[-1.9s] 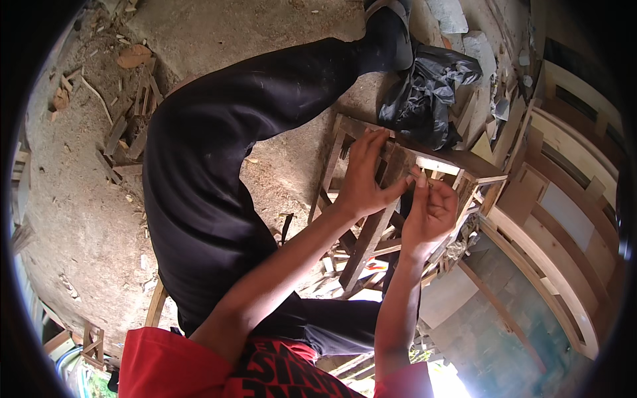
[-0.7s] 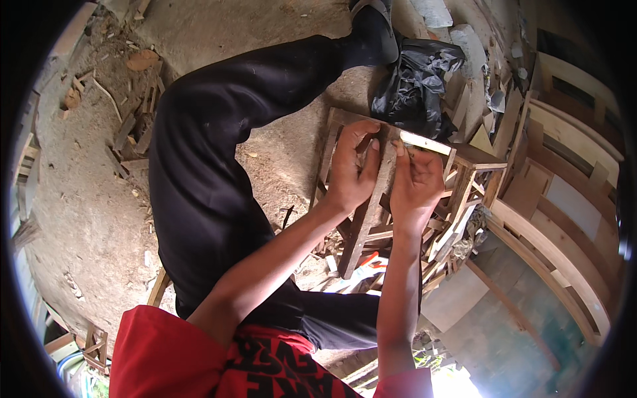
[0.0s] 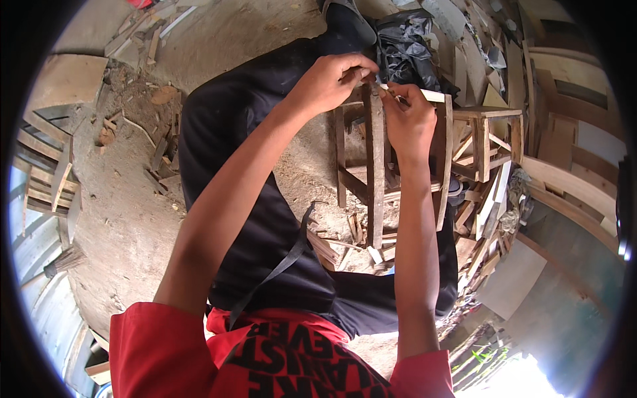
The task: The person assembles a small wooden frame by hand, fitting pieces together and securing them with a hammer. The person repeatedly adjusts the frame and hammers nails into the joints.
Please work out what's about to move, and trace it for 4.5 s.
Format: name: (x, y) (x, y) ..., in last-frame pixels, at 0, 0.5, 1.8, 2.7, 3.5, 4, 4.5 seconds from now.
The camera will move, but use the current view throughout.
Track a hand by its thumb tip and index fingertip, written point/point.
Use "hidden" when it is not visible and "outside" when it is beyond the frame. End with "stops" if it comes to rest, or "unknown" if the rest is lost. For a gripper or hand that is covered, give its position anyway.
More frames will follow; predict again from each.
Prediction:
wooden stool frame with a pale crossbar: (392, 154) (403, 164) (387, 147) (386, 121) (383, 116) (386, 119) (387, 137)
small metal nail: (386, 90) (376, 88) (392, 95) (385, 102) (390, 104) stops
left hand: (362, 74)/(371, 70) (364, 92)/(373, 85) (385, 125)/(371, 91) (381, 132)/(371, 94) (380, 130)/(370, 91) (378, 133)/(372, 91) (382, 127)/(373, 89)
right hand: (384, 91)/(392, 92) (378, 91)/(384, 93) (394, 96)/(401, 98) (391, 104)/(394, 104) (397, 105)/(400, 102) (394, 111)/(398, 105) (395, 111)/(397, 106)

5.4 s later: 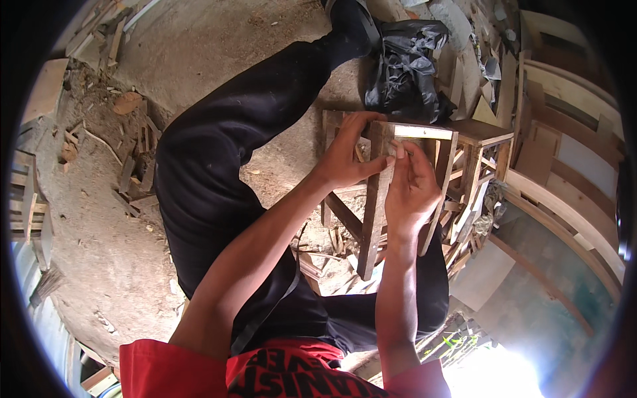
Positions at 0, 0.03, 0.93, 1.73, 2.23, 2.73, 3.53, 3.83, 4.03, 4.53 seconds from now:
wooden stool frame with a pale crossbar: (384, 185) (384, 185) (385, 181) (409, 197) (410, 182) (407, 185) (403, 188) (397, 180) (398, 185) (396, 190)
claw hammer with a wooden handle: hidden hidden hidden hidden hidden hidden (357, 153) (347, 160) (364, 195) (408, 290)
small metal nail: (396, 145) (396, 145) (397, 140) (396, 126) (385, 120) (375, 115) (380, 121) (369, 114) (369, 117) (376, 122)
left hand: (384, 160)/(381, 116) (385, 160)/(382, 116) (388, 153)/(384, 111) (383, 136)/(397, 124) (372, 128)/(374, 115) (371, 120)/(379, 115) (369, 118)/(374, 113) (365, 118)/(369, 111) (365, 118)/(371, 111) (369, 122)/(377, 115)
right hand: (402, 153)/(401, 144) (402, 153)/(402, 144) (403, 145)/(402, 138) (402, 142)/(406, 127) (385, 137)/(385, 129) (408, 166)/(409, 151) (353, 176)/(361, 166) (348, 187)/(354, 178) (363, 214)/(366, 212) (398, 320)/(388, 321)

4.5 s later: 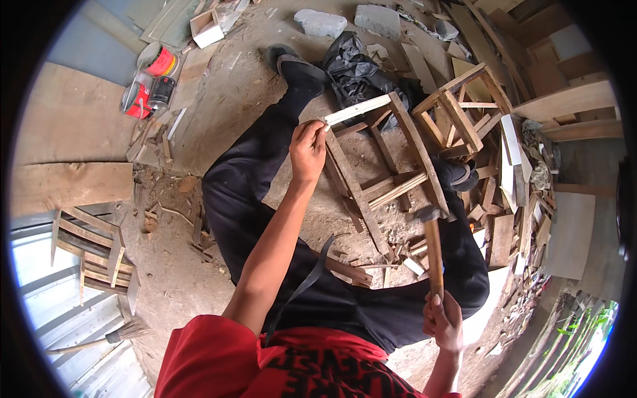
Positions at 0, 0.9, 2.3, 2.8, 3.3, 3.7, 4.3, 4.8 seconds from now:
claw hammer with a wooden handle: (434, 254) (351, 150) (360, 158) (358, 152) (370, 145) (368, 146) (355, 150) (374, 160)
right hand: (433, 291)/(427, 297) (362, 200)/(374, 193) (359, 206)/(369, 204) (357, 201)/(364, 202) (361, 197)/(371, 200) (360, 194)/(368, 199) (356, 195)/(365, 199) (356, 200)/(366, 200)

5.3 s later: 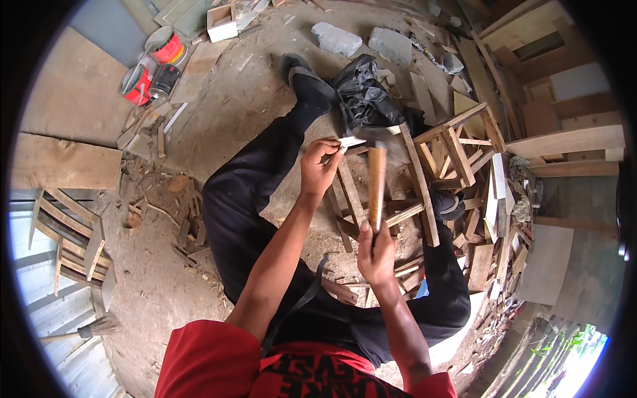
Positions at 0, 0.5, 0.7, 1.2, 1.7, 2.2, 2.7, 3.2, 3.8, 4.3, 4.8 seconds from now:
claw hammer with a wooden handle: (376, 183) (367, 180) (383, 180) (360, 184) (380, 180) (368, 180) (396, 184) (372, 174) (359, 182) (378, 179) (370, 186)

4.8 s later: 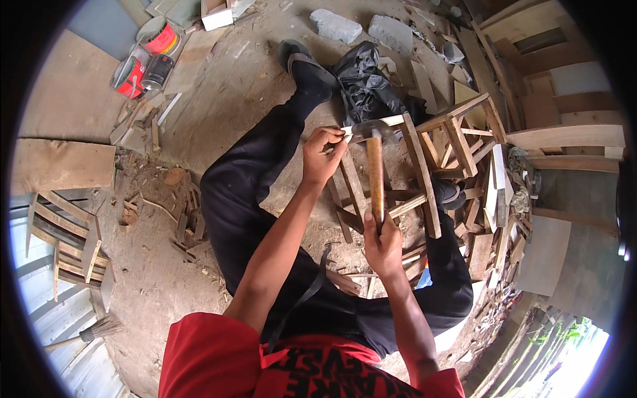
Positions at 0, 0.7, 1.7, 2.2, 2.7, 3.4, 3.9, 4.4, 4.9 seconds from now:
claw hammer with a wooden handle: (376, 175) (370, 176) (375, 258) (381, 189) (388, 180) (473, 212) (385, 172) (451, 197) (365, 176)
left hand: (345, 140)/(339, 139) (356, 152)/(339, 127) (352, 146)/(338, 126) (353, 148)/(338, 127) stops
right hand: (369, 213)/(372, 224) (371, 215)/(355, 225) (353, 256)/(362, 249) (379, 221)/(358, 238) (373, 222)/(363, 229) (432, 238)/(396, 235) (383, 208)/(363, 232) (415, 226)/(388, 224) (375, 207)/(358, 231)

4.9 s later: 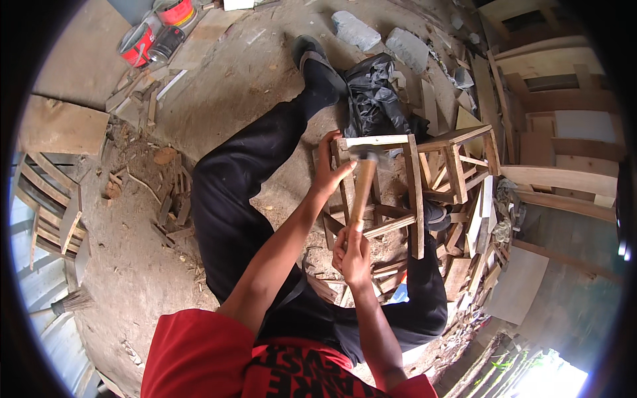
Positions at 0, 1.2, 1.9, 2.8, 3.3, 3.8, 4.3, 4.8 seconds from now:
claw hammer with a wooden handle: (361, 192) (474, 229) (357, 194) (361, 189) (356, 185) (375, 182) (365, 191) (401, 187)
right hand: (367, 224)/(346, 245) (434, 248)/(394, 247) (357, 225)/(343, 244) (359, 225)/(344, 240) (359, 215)/(346, 238) (372, 221)/(350, 240) (363, 226)/(345, 246) (386, 232)/(365, 244)

